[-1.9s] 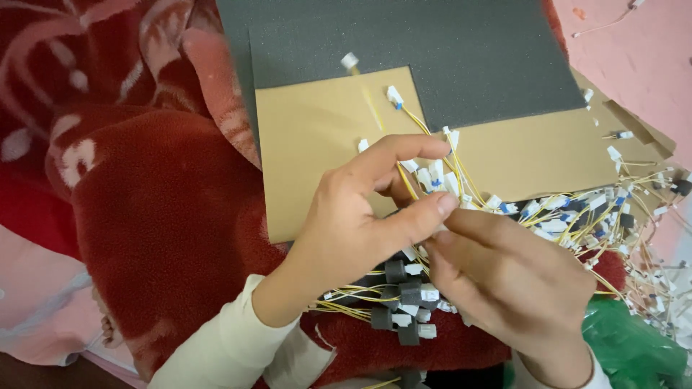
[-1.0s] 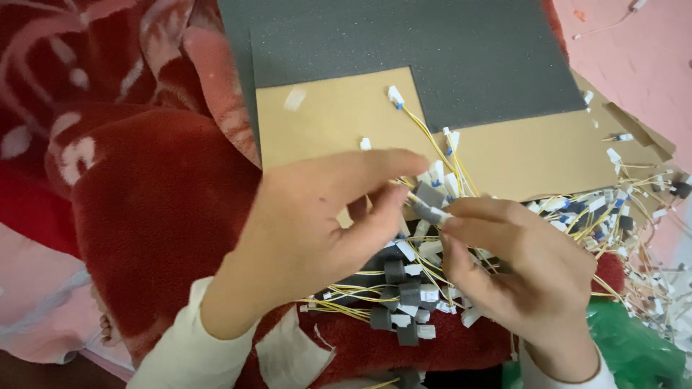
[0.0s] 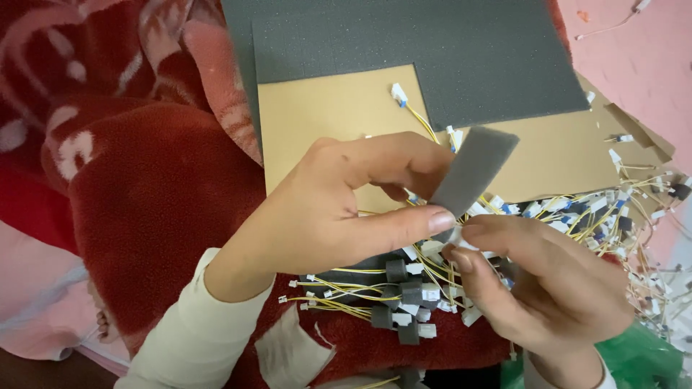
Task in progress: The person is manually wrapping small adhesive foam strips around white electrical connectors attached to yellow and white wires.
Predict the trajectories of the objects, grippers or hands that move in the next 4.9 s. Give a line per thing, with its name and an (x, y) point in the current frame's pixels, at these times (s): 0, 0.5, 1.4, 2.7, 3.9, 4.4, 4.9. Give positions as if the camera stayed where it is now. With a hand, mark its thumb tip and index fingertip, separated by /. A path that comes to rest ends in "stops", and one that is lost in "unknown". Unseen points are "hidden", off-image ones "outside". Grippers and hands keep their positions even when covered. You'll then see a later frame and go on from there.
yellow and white wire with white connectors: (416, 201) (406, 225) (399, 229) (402, 228) (401, 236) (408, 252) (402, 252)
dark gray foam strip: (471, 175) (447, 222) (449, 219) (444, 231) (436, 240) (431, 253) (443, 250)
left hand: (444, 219)/(461, 186) (450, 241)/(468, 216) (442, 246)/(449, 236) (446, 253)/(455, 231) (438, 265)/(452, 222) (437, 225)/(444, 237) (453, 278)/(457, 240)
right hand: (460, 240)/(476, 230) (473, 237)/(475, 233) (460, 253)/(473, 235) (460, 257)/(476, 243) (455, 255)/(461, 232) (449, 262)/(465, 248) (469, 257)/(492, 227)

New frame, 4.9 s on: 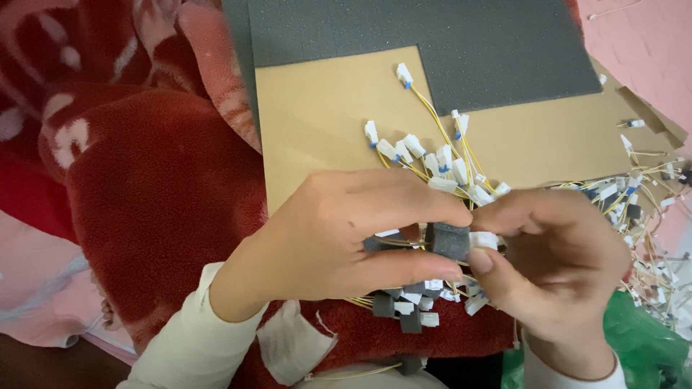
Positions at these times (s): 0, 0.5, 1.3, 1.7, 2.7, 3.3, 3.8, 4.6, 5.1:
yellow and white wire with white connectors: (405, 243) (417, 247) (356, 312) stops
dark gray foam strip: (448, 241) (459, 252) (393, 337) stops
yellow and white wire with white connectors: hidden hidden hidden (451, 201) (606, 43) (523, 71) (527, 112) (582, 119) (534, 127)
dark gray foam strip: hidden hidden hidden hidden hidden (293, 57) (340, 40) (500, 103) (480, 180)
yellow and white wire with white connectors: hidden hidden hidden hidden (573, 13) (486, 60) (456, 105) hidden hidden
left hand: (460, 272)/(464, 231) (461, 263)/(445, 258) (404, 203)/(411, 192) (440, 198)/(440, 194) (437, 100)/(448, 76) (265, 71)/(255, 30) (243, 50)/outside (443, 136)/(487, 87) (431, 171)/(507, 160)
right hand: (475, 248)/(500, 217) (467, 254)/(469, 241) (497, 191)/(486, 179) (456, 215)/(453, 178) (645, 99)/(662, 58) (557, 95)/(559, 72) (580, 111)/(549, 104) (652, 173)/(665, 134) (668, 149)/(623, 119)

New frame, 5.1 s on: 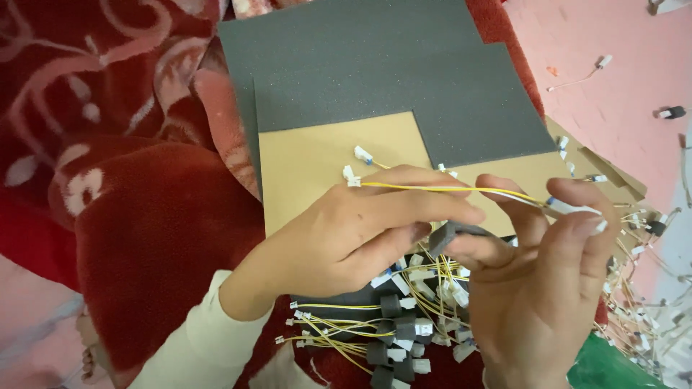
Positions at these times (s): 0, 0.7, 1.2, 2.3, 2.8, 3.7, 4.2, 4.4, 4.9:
yellow and white wire with white connectors: (492, 191) (504, 187) (449, 206) (443, 219) (442, 166) (402, 215) (433, 197) (415, 206) (415, 224)
dark gray foam strip: (452, 233) (401, 232) (405, 225) (412, 248) (392, 274) (435, 268) (342, 241) (328, 130) (419, 132)
left hand: (412, 226)/(469, 219) (387, 245)/(379, 228) (413, 219)/(390, 222) (431, 230)/(420, 243) (407, 248)/(397, 258) (433, 277)/(410, 284) (354, 238)/(351, 224) (329, 223)/(309, 122) (400, 230)/(405, 134)
right hand: (587, 213)/(558, 188) (609, 192)/(568, 169) (450, 241)/(441, 223) (479, 230)/(466, 221) (483, 216)/(479, 189) (458, 252)/(449, 248) (506, 227)/(486, 233) (481, 234)/(467, 240) (466, 246)/(452, 250)

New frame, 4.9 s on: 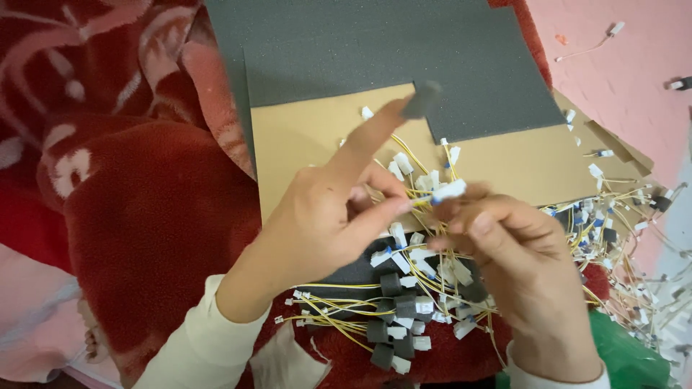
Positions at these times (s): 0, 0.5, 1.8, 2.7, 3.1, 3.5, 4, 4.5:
yellow and white wire with white connectors: (416, 201) (417, 204) (419, 195) (420, 195) (417, 193) (418, 184) (397, 174) (402, 178)
dark gray foam strip: (422, 100) (422, 94) (414, 243) (418, 243) (415, 243) (388, 260) (416, 235) (447, 207)
left hand: (400, 208)/(406, 102) (394, 203)/(408, 101) (434, 220)/(414, 235) (434, 227)/(420, 244) (434, 220)/(419, 236) (428, 215)/(407, 233) (425, 209)/(407, 223) (440, 224)/(427, 168)
right hand: (471, 224)/(456, 228) (511, 221)/(536, 170) (462, 225)/(464, 206) (458, 229)/(466, 210) (458, 233)/(465, 211) (441, 240)/(427, 230) (447, 237)/(462, 224) (483, 237)/(496, 232)

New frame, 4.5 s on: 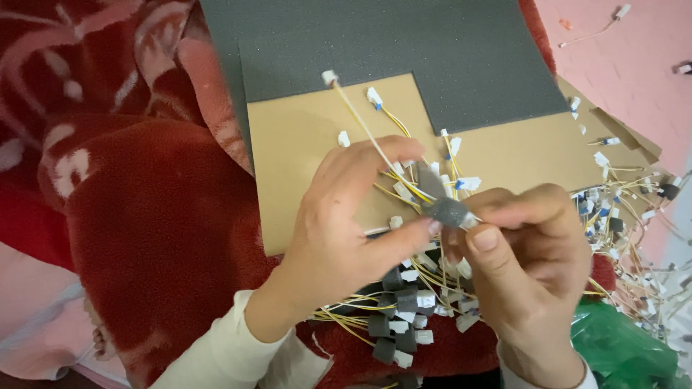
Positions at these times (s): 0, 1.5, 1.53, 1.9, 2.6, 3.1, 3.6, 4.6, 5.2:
yellow and white wire with white connectors: (395, 171) (386, 215) (383, 214) (412, 231) (407, 233) (393, 228) (399, 242) stops
dark gray foam strip: (441, 200) (425, 228) (419, 230) (468, 176) (488, 249) (456, 237) (443, 236) (438, 239) (433, 246)
left hand: (435, 218)/(420, 160) (434, 253)/(450, 223) (433, 250)/(450, 221) (435, 207)/(414, 225) (442, 257)/(456, 232) (436, 247)/(448, 223) (441, 262)/(453, 224) (426, 261)/(449, 223) (433, 280)/(450, 236)
right hand: (477, 230)/(491, 225) (462, 269)/(463, 256) (462, 267)/(463, 254) (466, 269)/(461, 252) (470, 258)/(442, 254) (465, 252)/(472, 234) (457, 255)/(473, 231) (462, 249)/(472, 227) (452, 260)/(462, 238)

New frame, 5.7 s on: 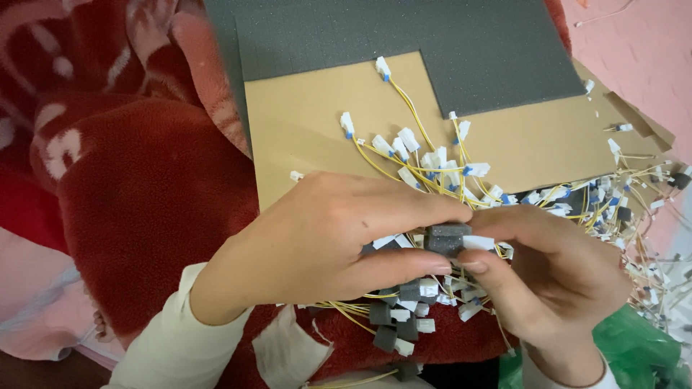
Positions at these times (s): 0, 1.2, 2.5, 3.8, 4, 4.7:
yellow and white wire with white connectors: (411, 238) (408, 263) (367, 332) stops
dark gray foam strip: (447, 239) (450, 266) (416, 328) stops
yellow and white wire with white connectors: hidden hidden (457, 165) (470, 79) (476, 76) (471, 84)
dark gray foam strip: hidden hidden (461, 106) (456, 98) (454, 106) (426, 155)
left hand: (439, 262)/(465, 216) (448, 265)/(439, 270) (461, 132)/(452, 97) (429, 119)/(468, 73) (454, 138)/(461, 85) (447, 157)/(425, 167)
right hand: (466, 251)/(479, 223) (469, 261)/(462, 255) (473, 182)/(473, 173) (520, 168)/(498, 161) (532, 166)/(511, 163) (526, 140)/(509, 135)

